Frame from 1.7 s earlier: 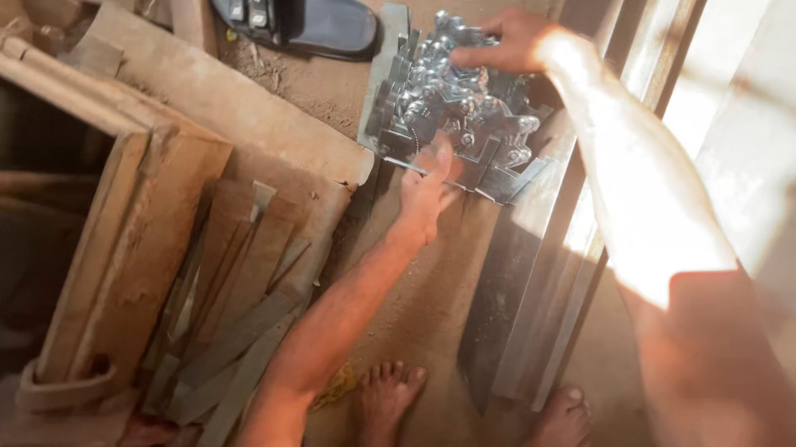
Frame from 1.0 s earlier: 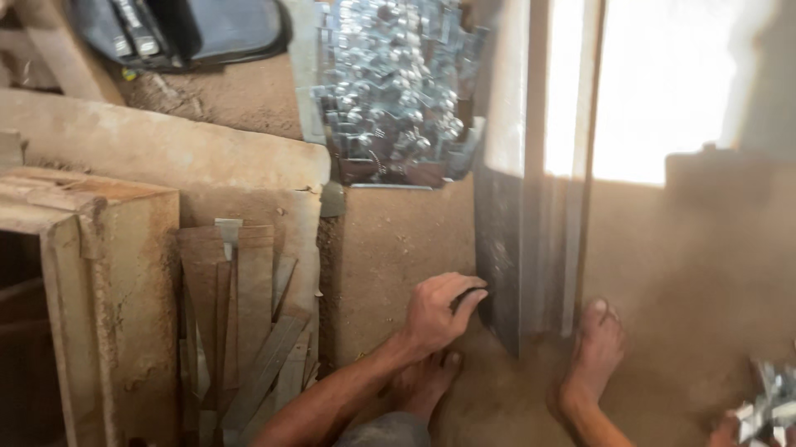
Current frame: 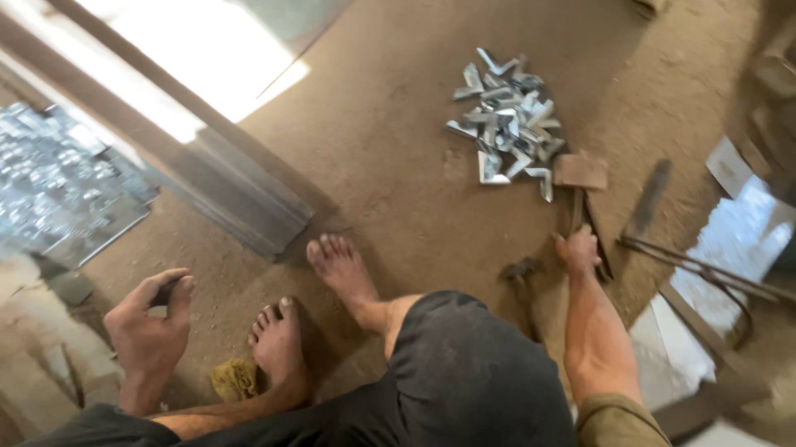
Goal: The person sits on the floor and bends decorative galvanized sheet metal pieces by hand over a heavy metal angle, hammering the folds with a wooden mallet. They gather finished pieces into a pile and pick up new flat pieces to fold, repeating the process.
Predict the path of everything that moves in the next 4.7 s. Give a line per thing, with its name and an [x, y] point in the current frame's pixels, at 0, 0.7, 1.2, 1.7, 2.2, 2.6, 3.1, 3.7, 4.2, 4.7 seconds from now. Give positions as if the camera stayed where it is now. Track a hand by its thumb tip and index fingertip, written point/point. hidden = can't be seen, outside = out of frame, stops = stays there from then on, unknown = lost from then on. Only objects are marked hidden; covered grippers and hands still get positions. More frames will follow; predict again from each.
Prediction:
wooden mallet: [580, 181] [335, 157] [315, 160] stops
stack of embossed sheet metal plates: hidden hidden hidden [76, 209] [93, 212] [74, 222] [98, 216] [247, 194] [246, 194] [258, 202]
left hand: [187, 277]/[181, 266] [84, 239]/[28, 210] [66, 209]/[47, 178] [73, 223]/[70, 196] [75, 228]/[50, 196] [74, 235]/[27, 204] [94, 230]/[84, 219] [233, 208]/[192, 133] [238, 209]/[189, 138] [247, 217]/[211, 151]
right hand: [550, 229]/[587, 221] [370, 195]/[371, 175] [305, 194]/[296, 179] [328, 213]/[323, 201] [339, 220]/[336, 209] [321, 227]/[315, 216] [252, 230]/[239, 206] [279, 220]/[281, 212] [267, 216]/[271, 210] [279, 231]/[284, 230]

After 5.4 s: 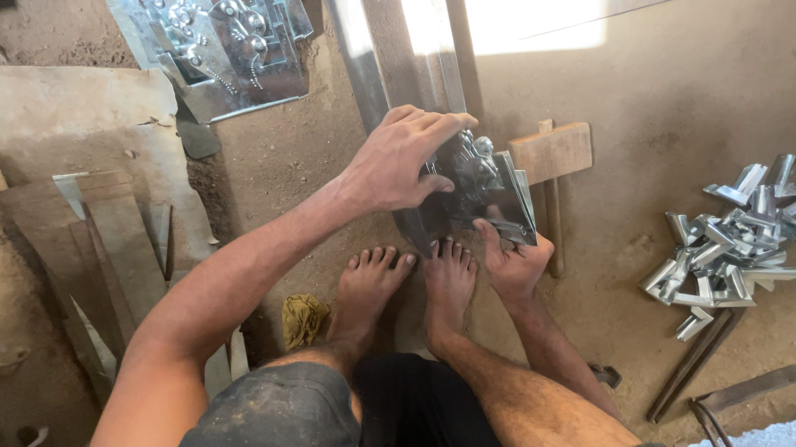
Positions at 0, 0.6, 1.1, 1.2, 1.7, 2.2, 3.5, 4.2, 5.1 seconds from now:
wooden mallet: [550, 170] [550, 170] [550, 170] [550, 170] [550, 170] [556, 157] [608, 101] [738, 276] [688, 126]
stack of embossed sheet metal plates: [480, 190] [486, 194] [489, 196] [491, 189] [463, 126] [325, 96] [354, 103] stops
left hand: [452, 188]/[471, 122] [452, 184]/[471, 143] [467, 184]/[494, 107] [477, 183]/[490, 79] [469, 189]/[459, 178] [335, 125]/[338, 119] [365, 135]/[373, 121] [365, 130]/[369, 113] [366, 133]/[365, 118]
right hand: [482, 223]/[489, 214] [484, 231]/[488, 223] [480, 224]/[487, 214] [482, 218]/[487, 210] [473, 150]/[462, 131] [535, 217]/[574, 195] [527, 208]/[539, 207] [620, 261]/[578, 241] [578, 231]/[548, 234]

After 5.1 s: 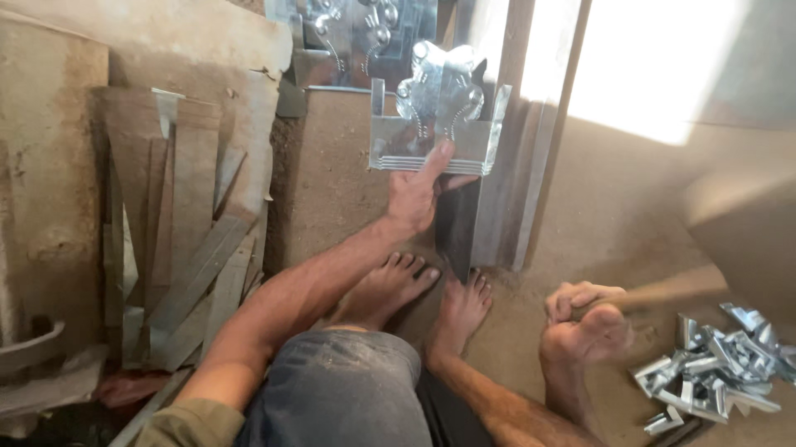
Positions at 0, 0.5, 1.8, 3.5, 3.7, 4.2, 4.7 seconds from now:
wooden mallet: [740, 248] [616, 190] [572, 168] [617, 237] [618, 238] [642, 246] [642, 246]
stack of embossed sheet metal plates: [438, 114] [475, 202] [436, 185] [357, 182] stops
stack of embossed sheet metal plates: hidden hidden hidden hidden [362, 14] [557, 123] [552, 203]
left hand: [444, 148]/[445, 134] [441, 182]/[452, 167] [442, 164]/[480, 133] unknown
right hand: [612, 307]/[578, 299] [576, 277]/[555, 272] [580, 266]/[561, 286] [564, 293]/[589, 294] [574, 293]/[606, 292] [546, 258]/[593, 230] [538, 243]/[545, 235]

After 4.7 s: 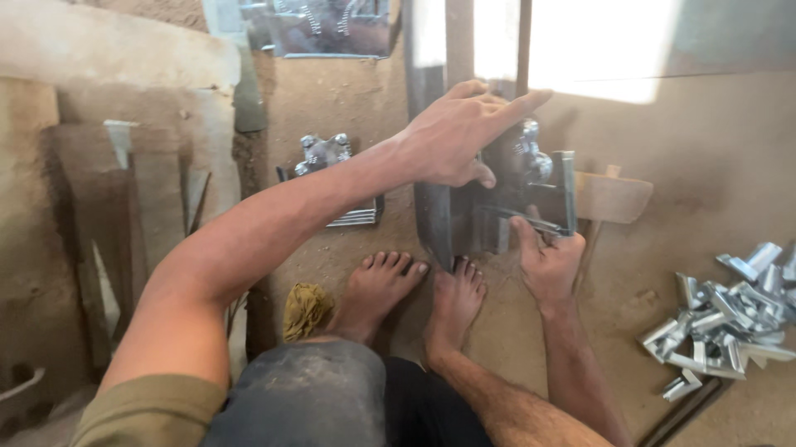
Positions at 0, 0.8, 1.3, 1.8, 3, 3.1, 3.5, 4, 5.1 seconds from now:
wooden mallet: [606, 211] [606, 211] [606, 211] [600, 212] [531, 129] [684, 149] [721, 246] [517, 124] [724, 361]
stack of embossed sheet metal plates: [522, 180] [522, 189] [498, 171] [368, 107] [394, 113] [397, 113] [396, 112] [390, 111] [405, 179]
left hand: [486, 184]/[538, 84] [504, 181]/[518, 102] [500, 222]/[498, 209] [392, 131]/[389, 123] [408, 143]/[414, 130] [407, 144]/[411, 131] [406, 143]/[411, 133] [405, 141]/[407, 126] [408, 160]/[441, 128]
right hand: [516, 223]/[522, 213] [517, 214]/[520, 208] [512, 217]/[498, 208] [565, 269]/[586, 269] [534, 221]/[536, 232] [594, 230]/[577, 239] [601, 265]/[584, 257] [538, 228]/[541, 234] [655, 335]/[630, 299]

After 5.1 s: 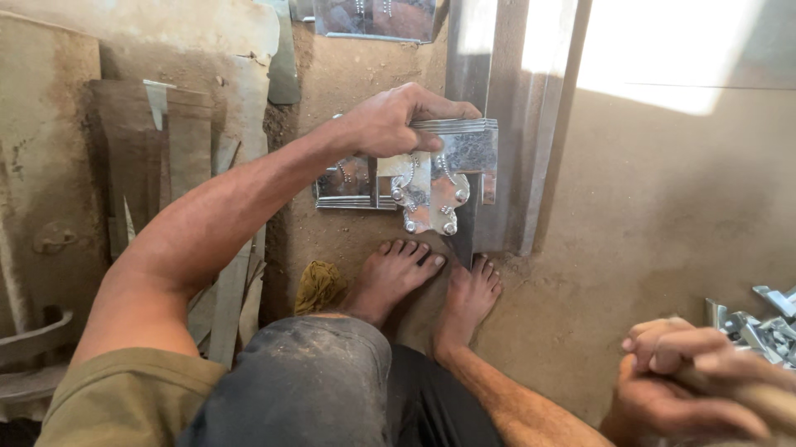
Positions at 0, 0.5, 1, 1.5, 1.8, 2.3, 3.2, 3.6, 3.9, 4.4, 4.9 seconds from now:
wooden mallet: [761, 400] [745, 387] [604, 180] [641, 213] [639, 219] [637, 229] stops
stack of embossed sheet metal plates: [437, 168] [436, 170] [435, 170] [352, 174] [354, 165] stops
stack of embossed sheet metal plates: hidden hidden hidden hidden hidden hidden outside outside outside [551, 181] [541, 198]
left hand: [442, 148]/[481, 118] [442, 149]/[480, 117] [441, 149]/[480, 117] [351, 201]/[342, 192] [355, 208]/[354, 223] outside outside outside outside [540, 163]/[578, 106] [506, 208]/[601, 108]
right hand: [686, 361]/[663, 320] [640, 316]/[625, 284] [564, 267]/[557, 280] [584, 288]/[611, 289] [591, 289]/[611, 292] [581, 297]/[608, 300] [581, 296]/[607, 301] [581, 297]/[606, 303] [585, 293]/[621, 296] [543, 206]/[544, 202] [529, 234]/[533, 229]

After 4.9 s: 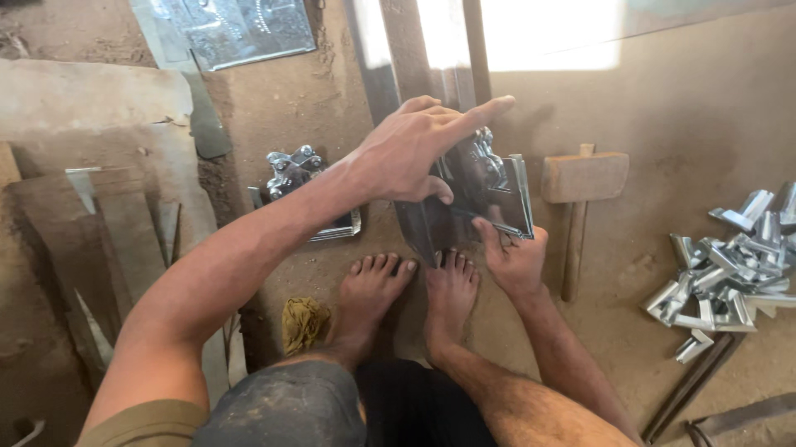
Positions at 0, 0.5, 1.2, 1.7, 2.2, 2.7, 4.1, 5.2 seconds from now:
wooden mallet: [583, 192] [583, 192] [587, 189] [519, 134] [660, 144] [704, 251] [523, 122] [492, 105]
stack of embossed sheet metal plates: [479, 184] [501, 169] [329, 109] [348, 106] [351, 104] [354, 105] [377, 177] [364, 179]
left hand: [449, 202]/[500, 90] [464, 309]/[474, 267] [355, 136]/[351, 130] [372, 135]/[376, 121] [377, 135]/[377, 120] [376, 134]/[377, 119] [375, 158]/[394, 116] [347, 155]/[376, 113]
right hand: [480, 220]/[483, 214] [506, 210]/[495, 204] [561, 245]/[590, 239] [518, 229]/[503, 230] [591, 250]/[568, 249] [615, 237]/[575, 219] [530, 222]/[510, 248] [505, 216]/[508, 236]

